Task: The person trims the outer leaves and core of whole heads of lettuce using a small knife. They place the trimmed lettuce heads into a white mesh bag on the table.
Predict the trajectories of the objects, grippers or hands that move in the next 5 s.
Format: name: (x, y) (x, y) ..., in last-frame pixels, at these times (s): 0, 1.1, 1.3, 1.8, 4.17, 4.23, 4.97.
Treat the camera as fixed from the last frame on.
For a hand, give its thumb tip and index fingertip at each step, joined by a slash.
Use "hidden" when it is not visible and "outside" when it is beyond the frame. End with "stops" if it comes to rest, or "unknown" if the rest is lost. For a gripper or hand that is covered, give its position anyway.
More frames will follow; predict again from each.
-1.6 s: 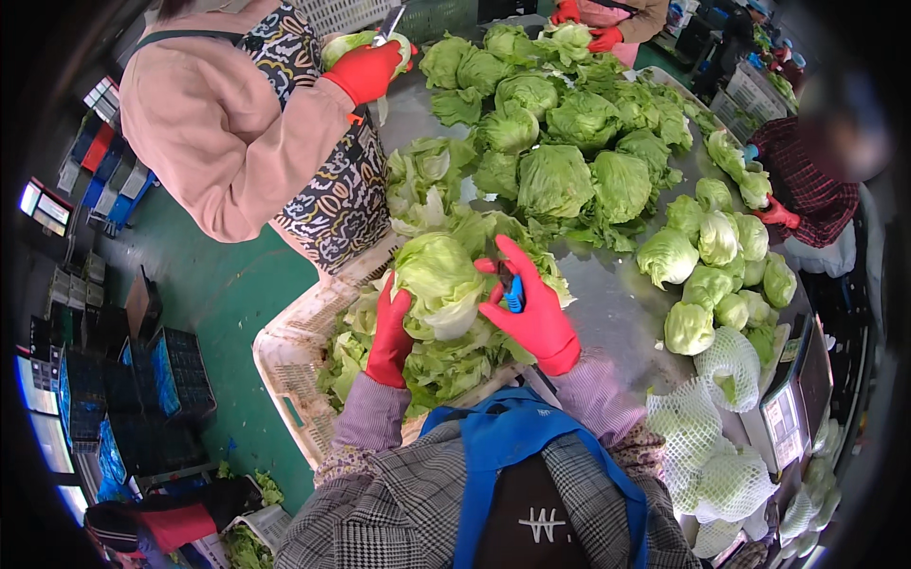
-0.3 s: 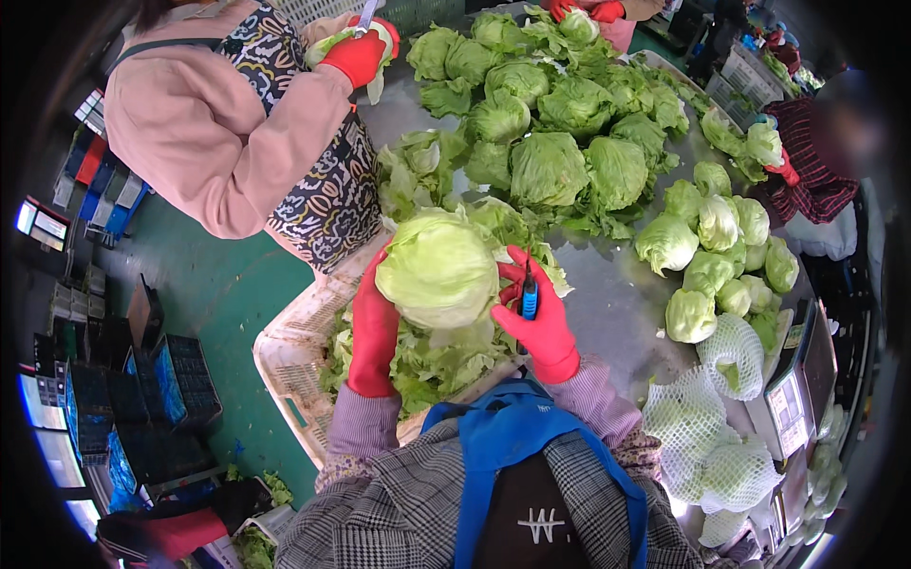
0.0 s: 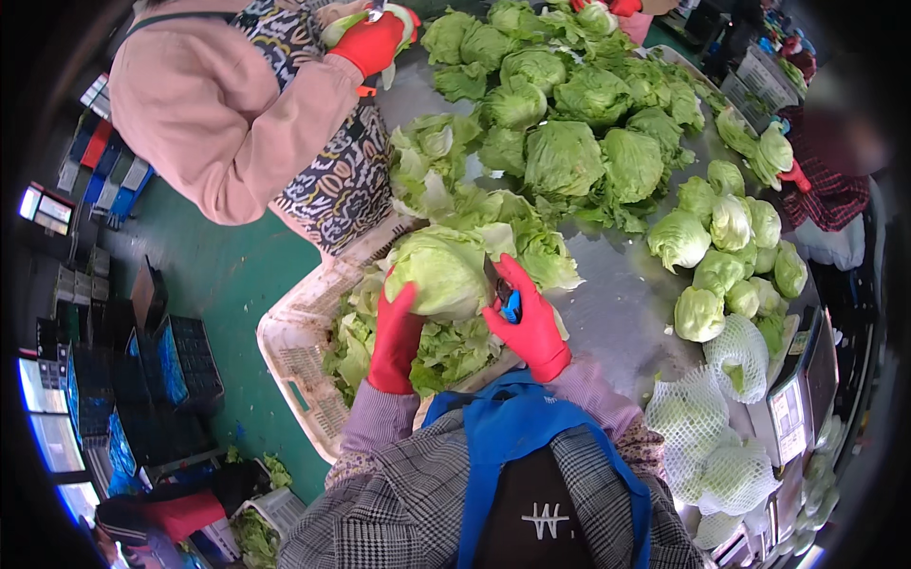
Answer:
small knife with blue handle: (508, 299) (512, 289) (563, 253) (519, 283) (521, 290) (520, 292) (514, 298)
pale green lettuce head: (440, 273) (472, 304) (470, 306) (465, 291) (456, 272) (455, 274) (448, 270)
left hand: (424, 287)/(413, 256) (474, 326)/(457, 272) (467, 324)/(452, 270) (467, 316)/(450, 260) (441, 280)/(428, 246) (442, 278)/(428, 248) (404, 268)/(426, 251)
right hand: (489, 313)/(508, 256) (506, 298)/(510, 250) (543, 270)/(555, 240) (497, 304)/(518, 250) (502, 303)/(525, 241) (503, 304)/(522, 245) (488, 304)/(518, 253)

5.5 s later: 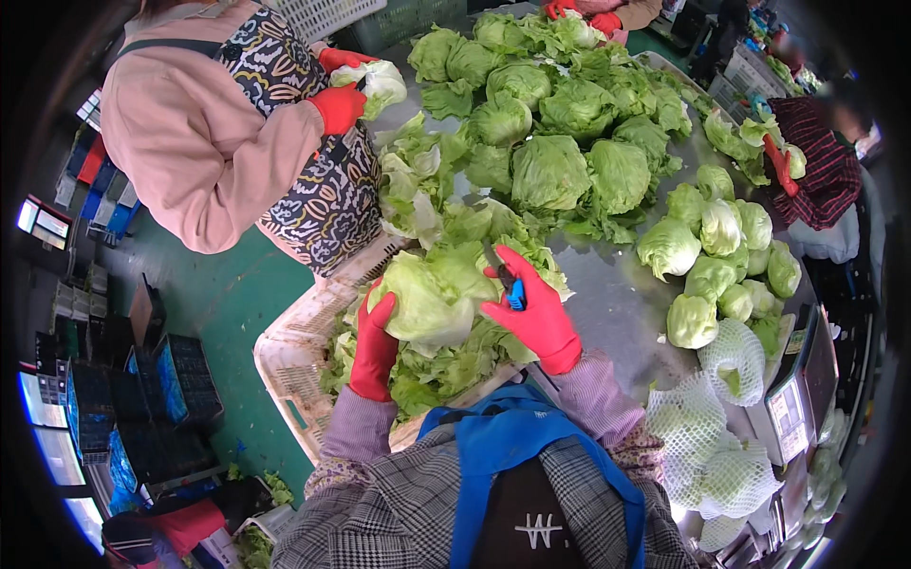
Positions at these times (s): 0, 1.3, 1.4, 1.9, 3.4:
small knife with blue handle: (514, 290) (523, 297) (519, 303) (553, 275) (528, 318)
pale green lettuce head: (426, 296) (447, 349) (445, 349) (448, 351) (413, 294)
left hand: (387, 295)/(397, 272) (414, 318)/(448, 293) (415, 316)/(446, 293) (413, 311)/(454, 294) (438, 313)/(439, 288)
right hand: (487, 311)/(506, 251) (493, 317)/(500, 260) (490, 332)/(497, 268) (519, 296)/(534, 258) (511, 322)/(514, 289)

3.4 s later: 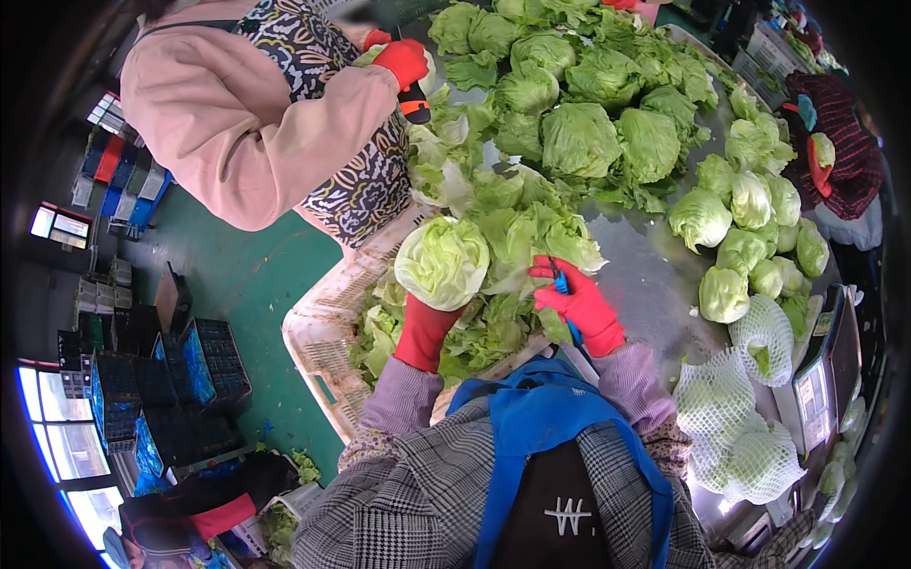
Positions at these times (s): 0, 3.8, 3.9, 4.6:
small knife with blue handle: (561, 284) (555, 295) (559, 291) (635, 216)
large leafy green lettuce head: (579, 139) (579, 139) (579, 139) (574, 165)
left hand: (468, 281)/(470, 255) (439, 275)/(424, 258) (468, 241)/(454, 223) (560, 201)/(553, 167)
right hand: (544, 288)/(546, 254) (549, 296)/(540, 284) (555, 292)/(546, 281) (628, 215)/(626, 201)

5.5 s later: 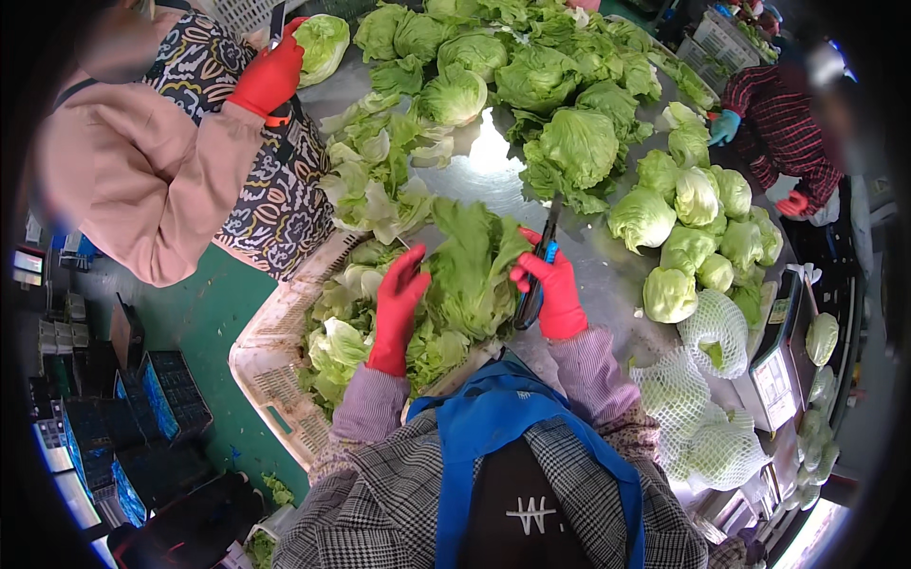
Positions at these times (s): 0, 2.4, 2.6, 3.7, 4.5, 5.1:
small knife with blue handle: (544, 256) (525, 296) (523, 293) (514, 225) (555, 284) (503, 312)
large leafy green lettuce head: (471, 273) (488, 272) (489, 271) (468, 287) (455, 285) (470, 284)
left hand: (430, 277)/(420, 248) (507, 297)/(469, 241) (507, 297)/(472, 243) (460, 310)/(430, 261) (448, 307)/(410, 262) (485, 313)/(455, 259)
right hand: (522, 256)/(523, 233) (516, 308)/(543, 273) (515, 304)/(543, 269) (498, 242)/(518, 212) (538, 299)/(552, 271) (496, 325)/(519, 285)

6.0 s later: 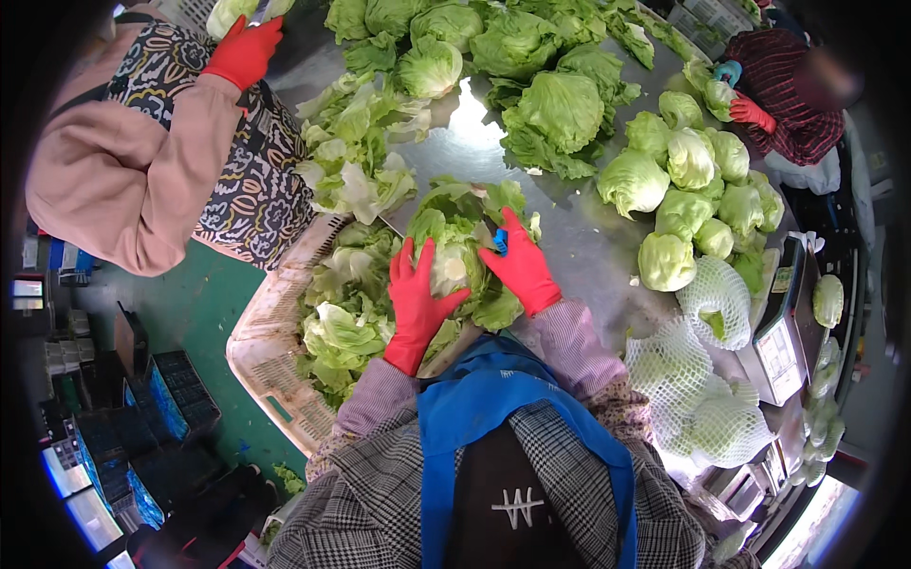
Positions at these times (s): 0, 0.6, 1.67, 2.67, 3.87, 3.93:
small knife with blue handle: (498, 239) (485, 237) (433, 256) (495, 218) (492, 297) (494, 297)
large leafy green lettuce head: (450, 260) (419, 259) (344, 281) (421, 303) (456, 265) (458, 265)
left hand: (464, 292)/(431, 240) (420, 282)/(379, 252) (308, 300)/(330, 278) (385, 310)/(401, 268) (481, 299)/(440, 229) (482, 298)/(441, 229)
right hand: (483, 251)/(510, 207) (481, 249)/(487, 210) (409, 281)/(420, 238) (474, 234)/(491, 203) (484, 316)/(510, 266) (483, 313)/(511, 263)

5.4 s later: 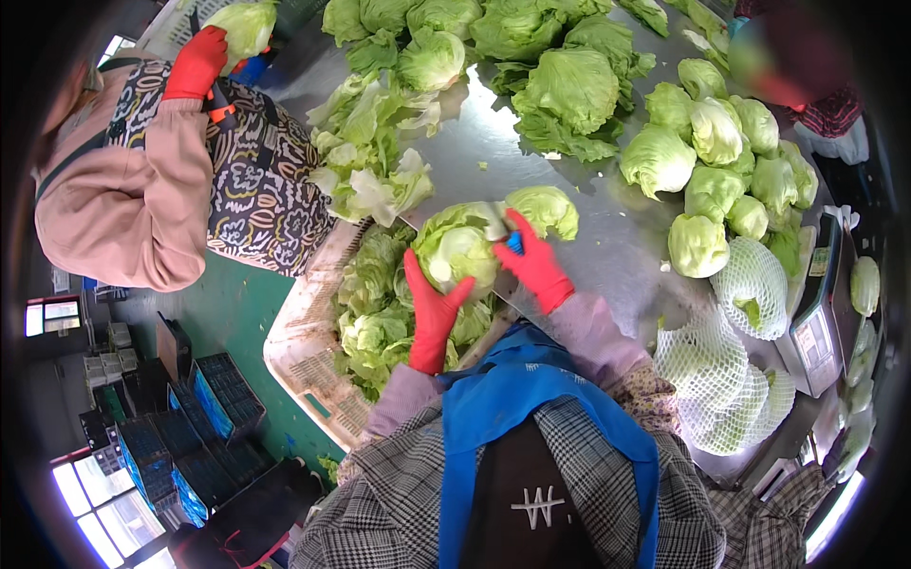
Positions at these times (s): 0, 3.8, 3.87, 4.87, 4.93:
small knife with blue handle: (511, 238) (532, 226) (535, 227) (539, 214) (540, 214)
large leafy green lettuce head: (458, 253) (481, 274) (481, 278) (450, 287) (450, 283)
left hand: (469, 280)/(412, 251) (480, 283)/(440, 249) (480, 286)/(439, 255) (428, 304)/(421, 269) (433, 301)/(417, 263)
right hand: (496, 249)/(514, 210) (507, 239)/(520, 220) (514, 234)/(519, 226) (515, 229)/(532, 208) (511, 230)/(530, 204)

